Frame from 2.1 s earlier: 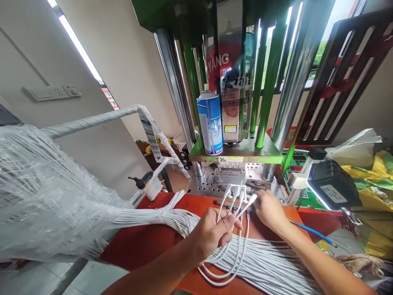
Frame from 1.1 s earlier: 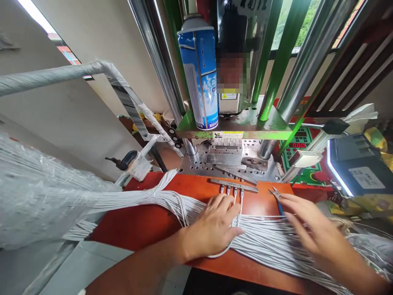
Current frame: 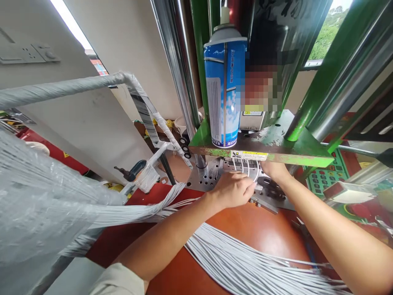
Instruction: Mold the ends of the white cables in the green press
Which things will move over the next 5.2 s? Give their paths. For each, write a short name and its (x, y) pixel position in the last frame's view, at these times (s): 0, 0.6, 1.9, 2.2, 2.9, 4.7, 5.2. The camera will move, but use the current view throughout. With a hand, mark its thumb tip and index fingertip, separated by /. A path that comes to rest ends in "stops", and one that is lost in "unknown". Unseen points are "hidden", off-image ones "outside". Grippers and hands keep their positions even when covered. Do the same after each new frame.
bunch of four white cables: (246, 170) (244, 202) (239, 183) stops
left hand: (255, 186)/(249, 193) (242, 179)/(246, 165) (170, 280)/(177, 252) (153, 268)/(174, 245) outside/(221, 247) unknown

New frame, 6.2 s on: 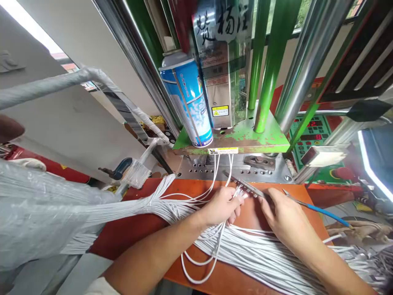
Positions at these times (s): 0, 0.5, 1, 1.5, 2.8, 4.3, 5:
bunch of four white cables: (232, 203) (234, 207) (235, 201) (235, 200) (232, 205) (235, 212) (235, 212)
metal connector holder bar: (249, 188) (246, 191) (247, 187) (248, 186) (246, 190) (241, 191) (245, 190)
left hand: (244, 197)/(242, 202) (245, 204)/(246, 210) (242, 195)/(240, 202) (232, 181)/(230, 188) (229, 189)/(230, 195) (223, 167)/(216, 163) (230, 154)/(232, 160)
right hand: (258, 196)/(260, 201) (253, 200)/(255, 206) (256, 196)/(256, 201) (258, 194)/(258, 196) (256, 201)/(254, 200) (253, 199)/(250, 197) (254, 200)/(252, 197)

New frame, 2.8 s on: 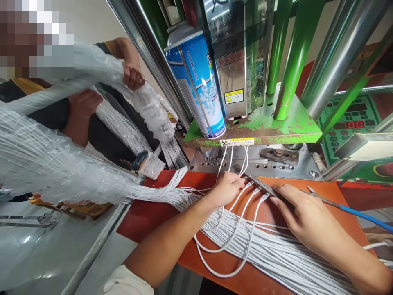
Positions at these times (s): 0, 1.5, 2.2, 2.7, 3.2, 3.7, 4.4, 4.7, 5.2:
bunch of four white cables: (235, 159) (235, 159) (234, 160) (237, 155) (240, 146) (239, 144) (250, 194) (259, 200) (237, 188)
bunch of four white cables: (246, 201) (250, 209) stops
metal connector holder bar: hidden hidden hidden hidden hidden hidden (282, 184) (275, 186) (250, 194)
left hand: (242, 184)/(244, 190) (236, 161)/(229, 157) (244, 147)/(247, 153) (244, 146)/(247, 154) (245, 146)/(248, 153) (239, 137)/(246, 147) (243, 202)/(252, 222) (251, 216)/(252, 234) (221, 190)/(232, 209)

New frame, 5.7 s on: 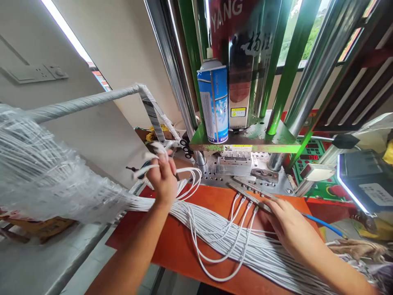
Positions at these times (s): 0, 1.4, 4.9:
bunch of four white cables: (243, 216) (242, 182) (231, 178)
left hand: (161, 162)/(170, 159) (233, 170)/(237, 159) (256, 254)/(255, 251)
right hand: (269, 217)/(264, 207) (241, 164)/(236, 159) unknown

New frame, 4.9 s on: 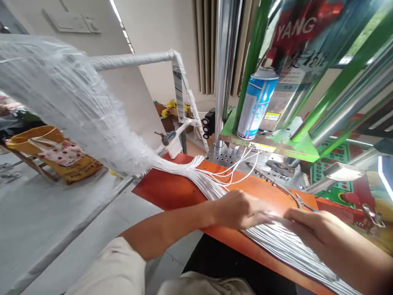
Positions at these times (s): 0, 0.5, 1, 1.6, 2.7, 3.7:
bunch of four white cables: (270, 218) (267, 226) (254, 192) stops
metal connector holder bar: (270, 181) (270, 181) (267, 182) (263, 186) (263, 183) (265, 184)
left hand: (269, 222)/(266, 220) (292, 223)/(281, 226) (272, 188)/(262, 192) (268, 192)/(262, 196) (254, 178)/(251, 184) (251, 179)/(250, 183)

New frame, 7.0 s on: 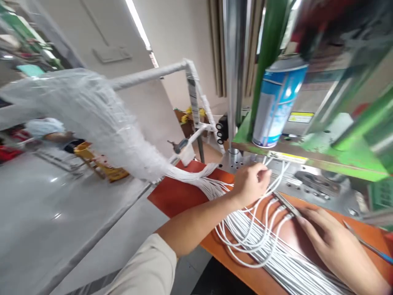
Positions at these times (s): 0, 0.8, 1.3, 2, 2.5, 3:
bunch of four white cables: (276, 170) (278, 162) (279, 159) (292, 201) (206, 137) hidden
metal connector holder bar: hidden hidden hidden (307, 196) (291, 192) (291, 192)
left hand: (272, 172)/(269, 176) (285, 180)/(271, 164) (290, 162)/(281, 161) (287, 207)/(271, 221) (217, 134)/(222, 144) (279, 253)/(279, 237)

